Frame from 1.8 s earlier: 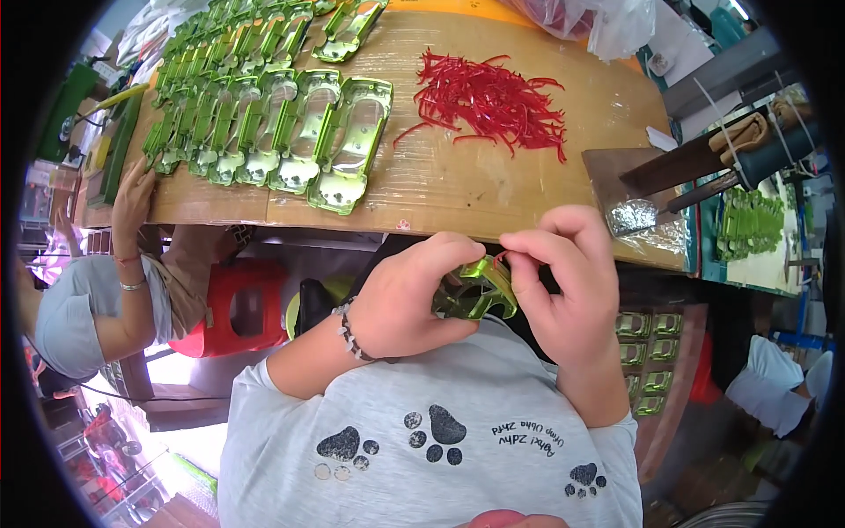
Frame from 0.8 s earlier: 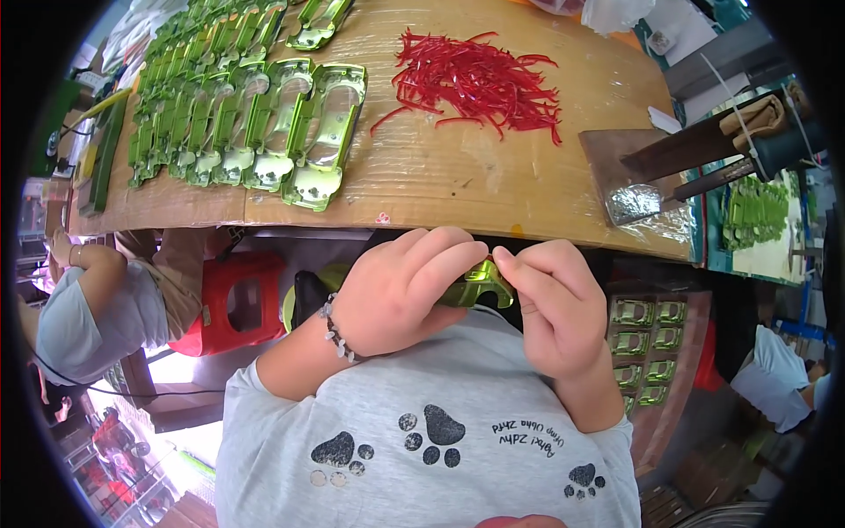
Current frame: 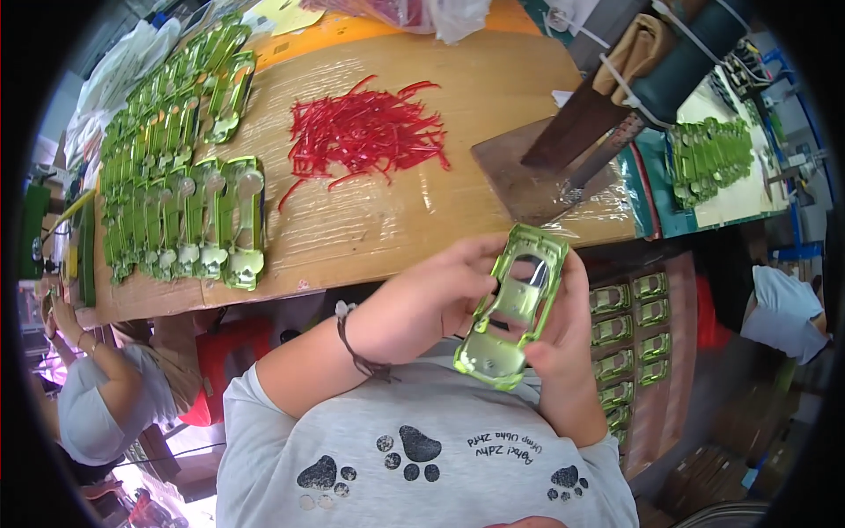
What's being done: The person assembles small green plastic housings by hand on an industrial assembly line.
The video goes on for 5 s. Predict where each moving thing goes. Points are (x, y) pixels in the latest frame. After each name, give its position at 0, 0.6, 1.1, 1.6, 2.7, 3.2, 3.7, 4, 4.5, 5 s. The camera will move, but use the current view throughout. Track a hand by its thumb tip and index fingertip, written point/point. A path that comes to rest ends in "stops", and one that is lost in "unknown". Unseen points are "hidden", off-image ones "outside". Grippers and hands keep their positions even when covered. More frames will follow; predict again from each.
green toy car shell: (512, 306) (576, 270) (577, 257) (563, 261) (666, 202) hidden hidden hidden hidden hidden
green toy car shell: (244, 222) (244, 222) (244, 222) (244, 222) (244, 222) (245, 208) (227, 283) (287, 320) (340, 322) (350, 317)
thin red plastic strip: (291, 191) (291, 191) (291, 191) (291, 191) (291, 191) (291, 191) (286, 199) (269, 236) (298, 310) (335, 296)
left hand: (498, 290)/(513, 246) (549, 241)/(547, 199) (539, 227)/(546, 198) (519, 234)/(521, 189) (297, 258)/(292, 220) (269, 237)/(215, 196) (263, 313)/(196, 254) (317, 343)/(257, 282) (345, 341)/(312, 293) (358, 335)/(329, 284)
right hand: (520, 353)/(549, 241) (630, 302)/(582, 206) (634, 277)/(572, 199) (624, 277)/(549, 195) (671, 203)/(686, 182) (713, 210)/(755, 236) (312, 204)/(297, 190) (303, 234)/(298, 226) (345, 314)/(317, 298) (379, 305)/(351, 292)

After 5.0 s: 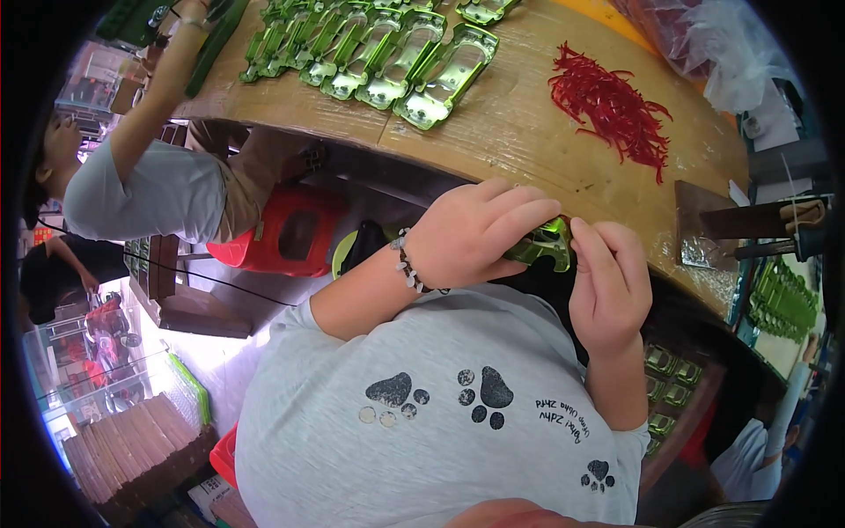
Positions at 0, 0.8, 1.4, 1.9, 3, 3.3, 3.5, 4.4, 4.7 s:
green toy car shell: (541, 243) (556, 245) (558, 248) (559, 255) (573, 283) (572, 281) (570, 280) (663, 324) (673, 327)
thin red plastic strip: (565, 219) (578, 223) (583, 234) (588, 243) hidden hidden hidden hidden hidden
left hand: (516, 261)/(553, 205) (527, 264)/(567, 203) (521, 267)/(570, 208) (534, 295)/(572, 219) (518, 299)/(583, 255) (517, 300)/(577, 255) (522, 296)/(578, 254) (632, 350)/(657, 296) (666, 340)/(670, 290)
right hand: (579, 249)/(579, 225) (586, 258)/(588, 227) (584, 264)/(588, 231) (580, 284)/(584, 244) (591, 279)/(593, 264) (587, 285)/(586, 262) (582, 294)/(583, 262) (649, 356)/(680, 311) (627, 356)/(687, 299)

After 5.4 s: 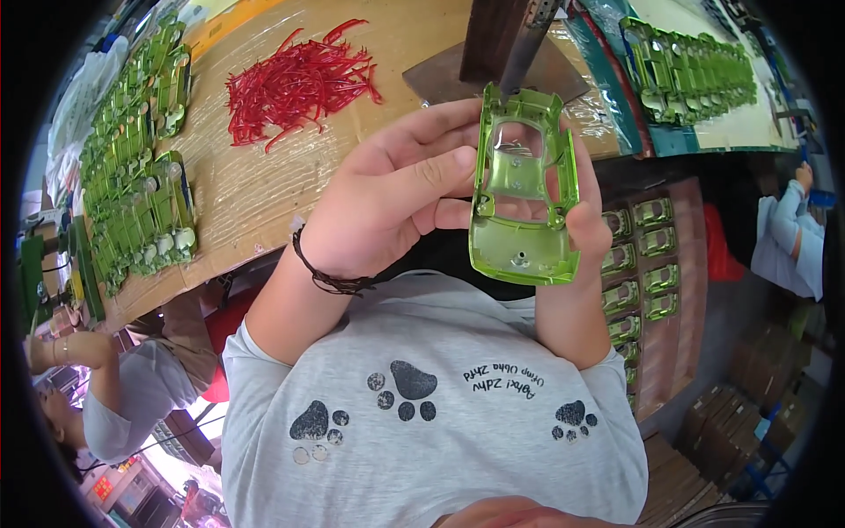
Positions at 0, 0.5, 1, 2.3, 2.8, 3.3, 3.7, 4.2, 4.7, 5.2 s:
green toy car shell: (523, 187) (542, 191) (510, 176) (638, 132) (665, 56) hidden hidden hidden hidden hidden
green toy car shell: (176, 207) (176, 207) (176, 207) (176, 207) (176, 207) (191, 176) (155, 235) (223, 250) (306, 272) (348, 285)
thin red plastic strip: hidden hidden hidden hidden hidden hidden hidden (288, 129) (277, 150) (314, 265)
left hand: (467, 149)/(494, 108) (476, 135)/(509, 103) (428, 129)/(458, 100) (459, 273)/(476, 236) (170, 253)/(161, 242) (223, 193)/(203, 192) (194, 256)/(177, 269) (266, 284)/(204, 255) (333, 313)/(283, 237) (358, 295)/(320, 258)
right hand: (582, 209)/(534, 107) (621, 200)/(547, 105) (582, 172)/(494, 100) (651, 137)/(673, 112) (648, 45)/(657, 34) (710, 85)/(728, 95) (648, 225)/(667, 228) (305, 136)/(300, 118) (293, 154)/(288, 145) (335, 266)/(310, 260)

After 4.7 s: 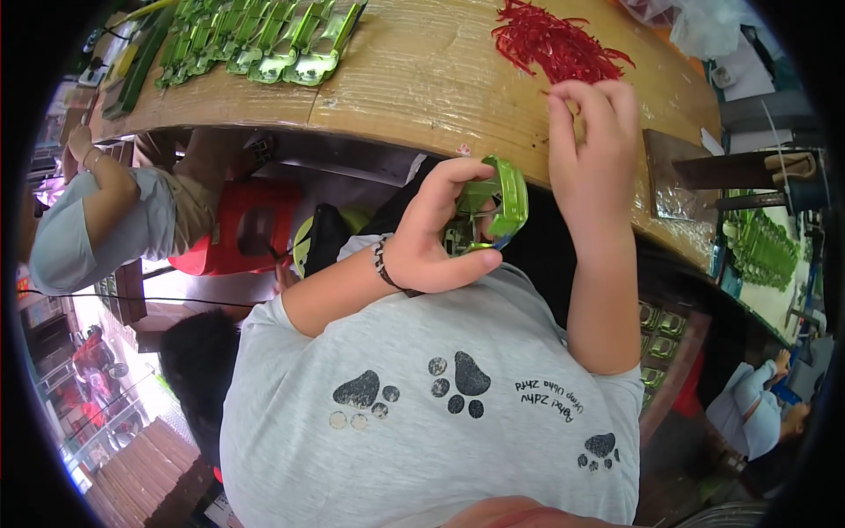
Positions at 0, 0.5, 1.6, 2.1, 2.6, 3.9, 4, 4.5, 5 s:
green toy car shell: (486, 207) (511, 245) (542, 255) (602, 277) (662, 294) (700, 260) (707, 268) (705, 263) (711, 279)
thin red plastic strip: (547, 92) (531, 212) hidden hidden hidden hidden hidden hidden hidden
left hand: (492, 263)/(488, 161) (498, 258)/(520, 207) (512, 276)/(554, 224) (609, 308)/(621, 245) (660, 276)/(668, 251) (720, 240)/(674, 191) (723, 246)/(678, 188) (723, 240)/(683, 193) (404, 92)/(422, 55)
right hand: (557, 109)/(562, 100) (541, 225)/(549, 207) (574, 248)/(569, 234) (572, 318)/(644, 251) (687, 326)/(663, 258) (742, 284)/(686, 207) (748, 299)/(693, 212) (741, 294)/(701, 220) (706, 282)/(730, 272)

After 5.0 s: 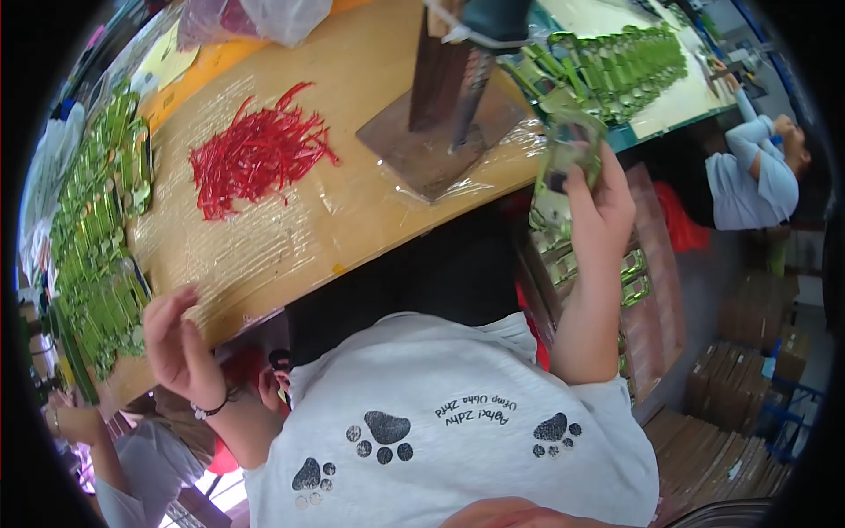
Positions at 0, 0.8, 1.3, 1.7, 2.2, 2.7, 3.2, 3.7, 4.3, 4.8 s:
green toy car shell: (568, 165) (542, 114) (551, 92) (578, 83) hidden hidden hidden hidden hidden hidden
green toy car shell: (138, 306) (138, 306) (138, 306) (138, 306) (129, 312) (149, 311) (128, 336) (244, 291) (307, 360) (291, 352)
green toy car shell: hidden hidden hidden hidden hidden (148, 301) (162, 245) (181, 259) stops
thin red plastic strip: hidden hidden hidden hidden hidden hidden (305, 192) (322, 194) (305, 328) (302, 312)
left hand: (186, 326)/(171, 296) (157, 302)/(131, 289) (155, 300)/(133, 289) (156, 296)/(138, 285) (154, 306)/(144, 305) (191, 303)/(179, 310) (180, 328)/(157, 295) (279, 313)/(258, 314) (336, 348)/(291, 298) (322, 346)/(276, 295)
right hand: (567, 170)/(586, 134) (549, 115)/(567, 114) (554, 90)/(581, 94) (579, 84)/(599, 87) (417, 292)/(399, 295) (293, 201)/(299, 187) (329, 196)/(340, 194) (347, 206)/(326, 190) (337, 318)/(294, 315) (346, 319)/(301, 318)

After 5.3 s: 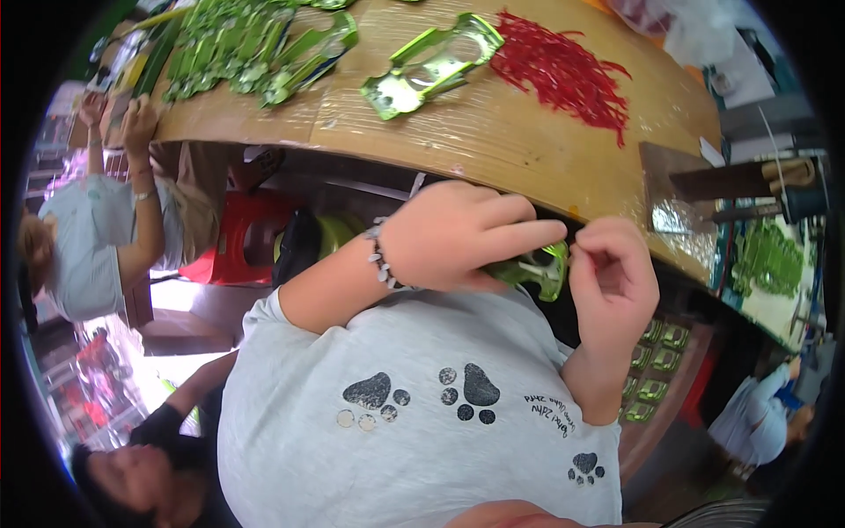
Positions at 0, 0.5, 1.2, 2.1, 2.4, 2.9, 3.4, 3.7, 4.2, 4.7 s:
green toy car shell: (533, 267) (525, 266) (519, 273) (529, 270) (529, 267) (525, 264) (556, 269) (614, 298) (675, 270) (696, 285)
left hand: (495, 284)/(555, 234) (511, 294)/(555, 226) (506, 312)/(553, 243) (521, 316)/(557, 242) (521, 312)/(550, 238) (519, 312)/(545, 235) (543, 314)/(570, 237) (600, 306)/(627, 258) (685, 265)/(670, 220) (717, 281)/(690, 225)
right hand: (574, 255)/(585, 243) (569, 260)/(578, 257) (565, 272)/(571, 258) (569, 297)/(571, 266) (565, 296)/(569, 269) (572, 278)/(563, 263) (509, 311)/(602, 245) (621, 338)/(651, 256) (710, 312)/(687, 228) (738, 324)/(702, 231)

